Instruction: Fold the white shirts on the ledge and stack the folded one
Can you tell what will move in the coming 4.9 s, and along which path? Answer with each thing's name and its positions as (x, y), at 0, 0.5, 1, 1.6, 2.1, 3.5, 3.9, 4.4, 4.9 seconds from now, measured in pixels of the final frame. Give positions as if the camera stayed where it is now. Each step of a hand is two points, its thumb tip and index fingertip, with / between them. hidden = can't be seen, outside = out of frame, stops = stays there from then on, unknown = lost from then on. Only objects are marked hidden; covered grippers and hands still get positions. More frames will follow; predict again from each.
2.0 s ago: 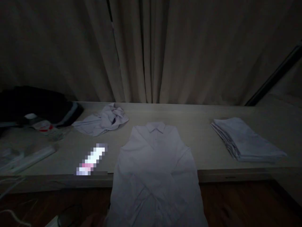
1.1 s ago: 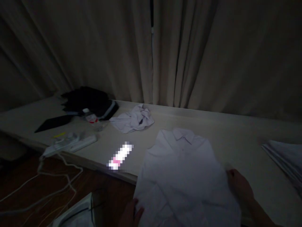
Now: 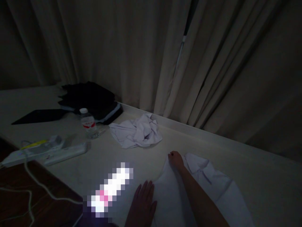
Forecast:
white collared shirt: (201, 205) (201, 210) (200, 210) (203, 218) (195, 219) (194, 207) (199, 210) stops
left hand: (155, 201)/(155, 186) (154, 204)/(156, 188) (152, 202)/(154, 188) (153, 203)/(154, 191) (153, 195)/(152, 184) (168, 148)/(166, 150) (179, 170)/(177, 161) (178, 174)/(176, 161) (177, 163)/(173, 152)
right hand: (169, 153)/(170, 156) (169, 149)/(170, 150) (168, 148)/(167, 149) (163, 161)/(165, 153) (207, 166)/(205, 160) (235, 175)/(233, 176) (191, 162)/(187, 155) (182, 163)/(183, 154) (182, 163)/(183, 154)

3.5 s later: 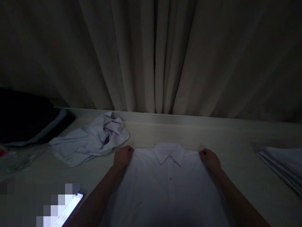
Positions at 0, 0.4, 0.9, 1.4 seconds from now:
left hand: (132, 149)/(132, 151) (145, 170)/(144, 160) (146, 174)/(143, 160) (145, 162)/(141, 150)
right hand: (202, 152)/(201, 154) (157, 156)/(155, 150) (150, 160)/(152, 149) (149, 160)/(152, 149)

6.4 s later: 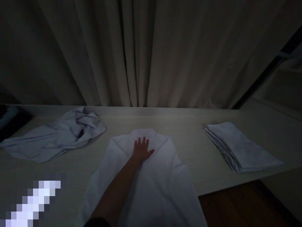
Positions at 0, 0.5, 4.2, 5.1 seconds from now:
white collared shirt: hidden (145, 182) (139, 192) (143, 170)

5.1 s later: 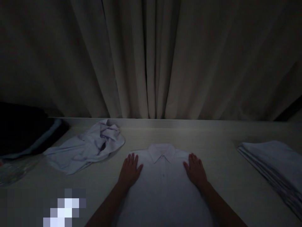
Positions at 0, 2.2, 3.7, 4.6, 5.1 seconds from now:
white collared shirt: (163, 199) hidden outside outside outside

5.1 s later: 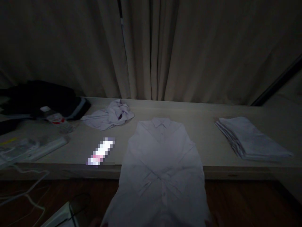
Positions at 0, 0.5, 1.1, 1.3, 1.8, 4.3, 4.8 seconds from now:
white collared shirt: (163, 168) (163, 176) (162, 175) (162, 174) (160, 173) hidden hidden

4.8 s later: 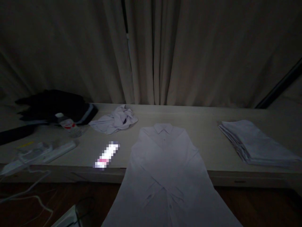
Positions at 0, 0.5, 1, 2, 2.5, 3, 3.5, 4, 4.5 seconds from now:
white collared shirt: hidden (167, 172) (164, 158) (164, 156) (164, 162) (165, 168) stops

